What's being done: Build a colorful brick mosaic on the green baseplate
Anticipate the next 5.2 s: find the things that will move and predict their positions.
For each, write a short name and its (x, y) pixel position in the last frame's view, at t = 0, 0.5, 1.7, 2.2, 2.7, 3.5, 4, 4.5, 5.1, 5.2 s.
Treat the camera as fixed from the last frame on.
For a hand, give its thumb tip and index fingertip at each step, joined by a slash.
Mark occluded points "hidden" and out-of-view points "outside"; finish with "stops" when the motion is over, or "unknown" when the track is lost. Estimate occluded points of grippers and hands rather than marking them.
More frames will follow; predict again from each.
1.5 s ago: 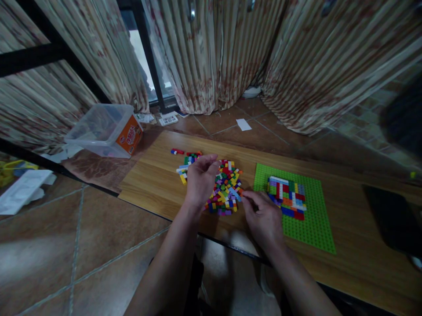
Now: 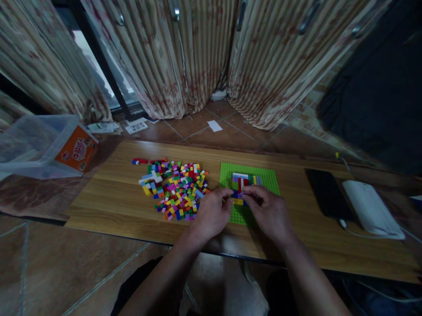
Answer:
small lilac brick: (196, 217) (196, 217) (196, 217) (196, 217) (196, 217) (196, 219) (217, 205) (249, 189) (238, 194) (235, 194)
left hand: (231, 200)/(237, 193) (230, 200)/(236, 194) (232, 203)/(234, 196) (232, 203)/(234, 195) (214, 185)/(217, 174) (183, 170)/(186, 163) (199, 177)/(204, 171) (228, 197)/(233, 191) (228, 199)/(234, 193) (222, 193)/(230, 187)
right hand: (244, 195)/(241, 192) (244, 194)/(240, 193) (243, 186)/(244, 182) (238, 187)/(247, 178) (253, 185)/(255, 178) (197, 219)/(195, 217) (217, 206)/(216, 207) (249, 191)/(247, 189) (240, 194)/(238, 192) (237, 196)/(234, 194)

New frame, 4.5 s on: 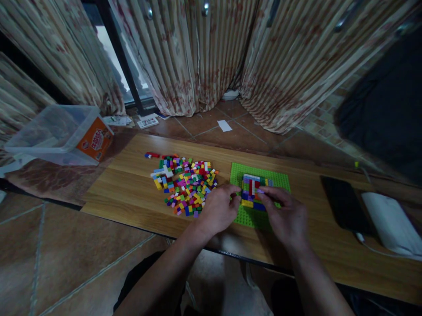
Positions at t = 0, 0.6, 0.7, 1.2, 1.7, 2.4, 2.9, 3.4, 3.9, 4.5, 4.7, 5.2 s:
small lilac brick: (260, 191) (248, 195) (246, 195) (218, 204) (214, 205) hidden hidden hidden hidden hidden hidden hidden
small pink brick: hidden hidden hidden hidden hidden hidden hidden hidden (184, 176) (219, 185) (219, 189) (216, 186)
small dark green brick: hidden hidden hidden hidden hidden hidden hidden hidden (177, 168) (210, 182) (211, 184) (205, 185)
left hand: (238, 197)/(243, 192) (238, 199)/(244, 194) (233, 193)/(240, 187) (195, 175)/(198, 172) (174, 165)/(177, 162) (148, 157)/(151, 154) (131, 157)/(135, 154) (131, 159)/(135, 156) (180, 170)/(183, 176) (222, 184)/(220, 191) (221, 184)/(219, 190) (223, 186)/(217, 193)
right hand: (261, 193)/(259, 191) (251, 195)/(248, 193) (248, 197)/(244, 194) (221, 206)/(218, 205) (218, 206)/(215, 203) (213, 199)/(211, 197) (171, 164)/(172, 157) (177, 166)/(173, 162) (183, 173)/(184, 165) (218, 182)/(216, 186) (221, 184)/(219, 188) (216, 184)/(214, 188)

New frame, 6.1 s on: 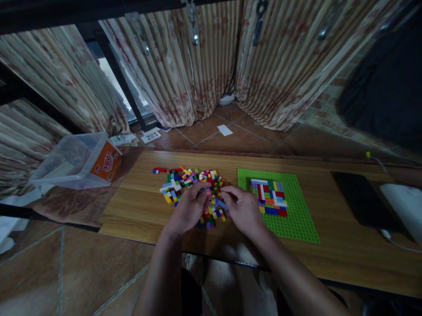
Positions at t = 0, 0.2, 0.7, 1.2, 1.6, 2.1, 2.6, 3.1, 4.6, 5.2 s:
left hand: (207, 193)/(212, 187) (217, 192)/(217, 189) (226, 192)/(224, 200) (216, 189)/(216, 196) (221, 191)/(219, 197) (212, 184)/(207, 187) (206, 190)/(209, 189) (203, 188)/(205, 186) (265, 219)/(263, 208) (265, 218)/(261, 205)
right hand: (223, 193)/(217, 193) (219, 190)/(216, 193) (224, 189)/(223, 193) (219, 196)/(215, 193) (219, 192)/(218, 191) (221, 195)/(215, 194) (225, 195)/(221, 189) (231, 197)/(222, 193) (265, 203)/(255, 193) (265, 200)/(263, 204)

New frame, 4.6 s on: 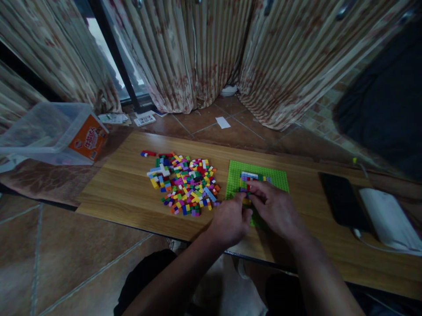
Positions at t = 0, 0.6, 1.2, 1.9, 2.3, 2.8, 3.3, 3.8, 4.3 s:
left hand: (250, 211)/(250, 200) (251, 210)/(249, 198) (252, 211)/(248, 195) (253, 213)/(249, 197) (251, 215)/(249, 199) (251, 216)/(248, 200) (222, 182)/(225, 175) (207, 175)/(211, 172) (239, 203)/(244, 198)
right hand: (252, 196)/(244, 185) (253, 193)/(251, 197) (254, 189)/(252, 193) (253, 187)/(252, 191) (253, 189)/(253, 189) (251, 191)/(253, 190) (241, 192)/(239, 192) (221, 208)/(217, 212) (251, 198)/(251, 199)

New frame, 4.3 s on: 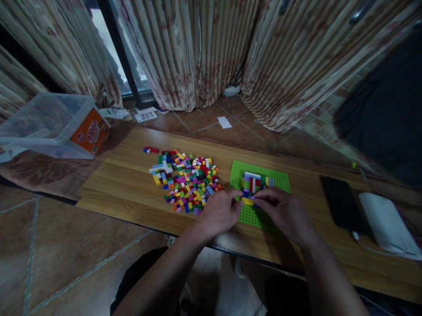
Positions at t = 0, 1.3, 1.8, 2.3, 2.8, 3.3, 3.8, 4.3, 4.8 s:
left hand: (241, 203)/(246, 198) (248, 212)/(249, 198) (227, 184)/(230, 175) (187, 158)/(187, 154) (174, 156)/(175, 152) (157, 153)/(159, 151) (141, 153)/(145, 150) (92, 154)/(100, 153) (97, 154)/(107, 152)
right hand: (254, 198)/(253, 200) (252, 194)/(253, 201) (268, 184)/(267, 187) (220, 204)/(218, 207) (195, 216)/(194, 215) (209, 205)/(202, 205) (195, 202)/(189, 202) (166, 188)/(163, 184) (159, 183)/(150, 174)

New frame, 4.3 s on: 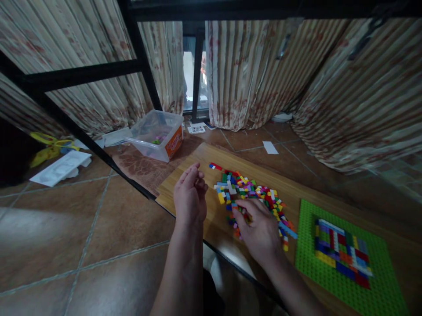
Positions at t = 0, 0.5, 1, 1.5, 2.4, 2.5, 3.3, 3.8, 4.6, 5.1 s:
yellow brick: (222, 198) (220, 196) (265, 214) (303, 228) (289, 225) (288, 224) (308, 224) (311, 229) (305, 229) (333, 243)
left hand: (201, 167)/(199, 165) (203, 167)/(203, 165) (275, 203)/(269, 211) (308, 220)/(297, 228) (278, 206)/(276, 208) (276, 205)/(274, 208) (316, 226)/(298, 225) (308, 220)/(294, 224) (313, 226)/(303, 223) (335, 240)/(320, 235)
right hand: (237, 209)/(233, 204) (226, 200)/(219, 189) (270, 220)/(265, 206) (300, 229)/(294, 222) (291, 230)/(285, 224) (289, 230)/(284, 222) (314, 231)/(299, 222) (315, 234)/(298, 225) (306, 234)/(297, 216) (323, 243)/(318, 235)

